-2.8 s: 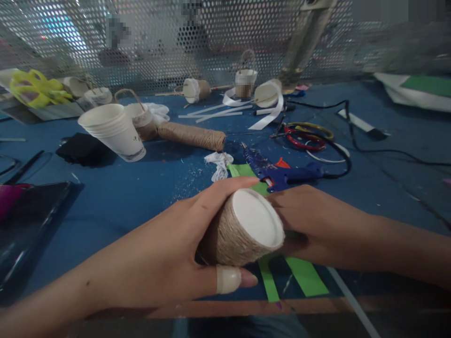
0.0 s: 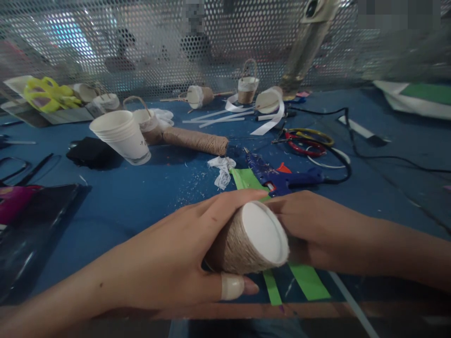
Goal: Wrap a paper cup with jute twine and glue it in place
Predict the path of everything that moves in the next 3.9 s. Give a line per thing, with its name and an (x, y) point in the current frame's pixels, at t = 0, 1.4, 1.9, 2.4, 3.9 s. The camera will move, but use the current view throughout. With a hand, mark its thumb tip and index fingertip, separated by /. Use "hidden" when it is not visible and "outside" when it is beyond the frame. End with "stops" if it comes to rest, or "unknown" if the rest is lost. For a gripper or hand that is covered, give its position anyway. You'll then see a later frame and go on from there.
paper cup wrapped in jute twine: (250, 238) (224, 197) (230, 206) (228, 205) (243, 231)
left hand: (247, 284)/(267, 200) (249, 233)/(227, 158) (251, 250)/(240, 161) (245, 254)/(237, 170) (250, 272)/(261, 191)
right hand: (259, 244)/(258, 243) (256, 244)/(253, 246) (253, 245)/(247, 246) (255, 244)/(253, 246) (254, 242)/(262, 245)

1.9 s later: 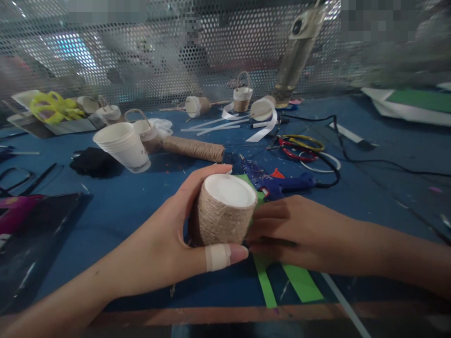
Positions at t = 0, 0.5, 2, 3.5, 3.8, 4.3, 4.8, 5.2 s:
paper cup wrapped in jute twine: (224, 211) (222, 210) (238, 235) (241, 241) (242, 243) (243, 246) (249, 250) (251, 251)
left hand: (245, 253)/(233, 169) (239, 257)/(230, 178) (245, 275)/(253, 197) (248, 284)/(256, 202) (241, 280)/(255, 204) (234, 278)/(257, 207) (244, 291)/(264, 211) (240, 293)/(264, 212)
right hand: (248, 249)/(244, 251) (251, 248)/(249, 250) (250, 246)/(258, 249) (254, 247)/(263, 249) (254, 249)/(260, 248) (255, 248)/(258, 249) (260, 244)/(260, 247) (260, 245)/(260, 247)

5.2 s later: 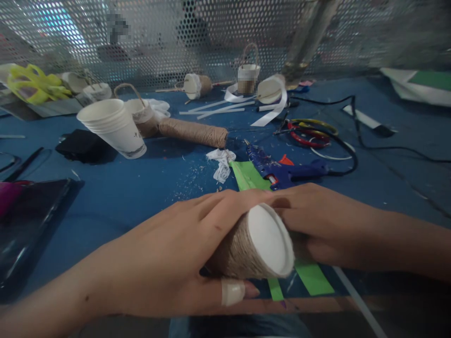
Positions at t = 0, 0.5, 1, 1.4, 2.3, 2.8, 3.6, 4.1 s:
paper cup wrapped in jute twine: (256, 242) (257, 243) (257, 244) (257, 244) (248, 243) stops
left hand: (244, 287)/(276, 201) (242, 287)/(275, 202) (244, 289)/(275, 201) (244, 287)/(279, 200) (229, 269)/(275, 201) (229, 268)/(273, 201) (227, 268)/(273, 200) (225, 266)/(273, 202)
right hand: (265, 235)/(264, 237) (265, 239)/(262, 237) (262, 240)/(264, 237) (264, 239)/(262, 238) (267, 235)/(256, 236) (265, 237)/(257, 239) (262, 240)/(255, 235) (265, 237)/(257, 238)

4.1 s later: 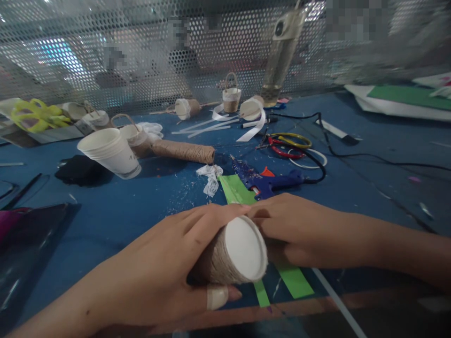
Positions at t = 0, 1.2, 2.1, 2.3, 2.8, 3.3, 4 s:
left hand: (216, 277)/(249, 213) (224, 279)/(248, 208) (223, 279)/(249, 212) (224, 281)/(248, 212) (230, 282)/(247, 212) (230, 287)/(247, 213) (239, 294)/(249, 214)
right hand: (253, 246)/(247, 247) (247, 249)/(243, 244) (247, 251)/(243, 244) (247, 252)/(242, 244) (253, 247)/(247, 245) (250, 251)/(244, 243) (250, 252)/(242, 244)

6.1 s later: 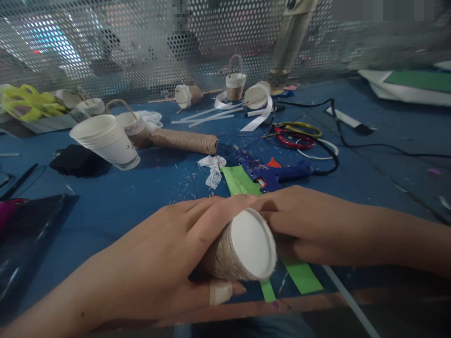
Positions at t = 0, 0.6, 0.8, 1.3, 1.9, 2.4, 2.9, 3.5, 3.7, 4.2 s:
left hand: (235, 282)/(254, 204) (237, 285)/(253, 204) (236, 287)/(254, 204) (236, 285)/(253, 204) (236, 282)/(251, 202) (248, 285)/(252, 200) (246, 281)/(253, 200) (242, 283)/(253, 202) (239, 279)/(252, 201) (230, 278)/(253, 202)

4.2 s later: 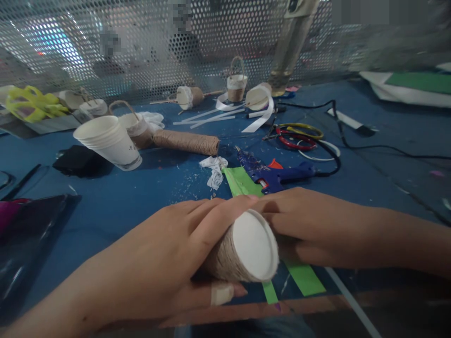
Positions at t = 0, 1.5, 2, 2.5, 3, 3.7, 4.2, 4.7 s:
left hand: (232, 279)/(256, 203) (238, 280)/(254, 202) (240, 282)/(252, 201) (241, 284)/(253, 203) (237, 281)/(252, 202) (242, 281)/(255, 200) (241, 280)/(256, 203) (246, 286)/(256, 203)

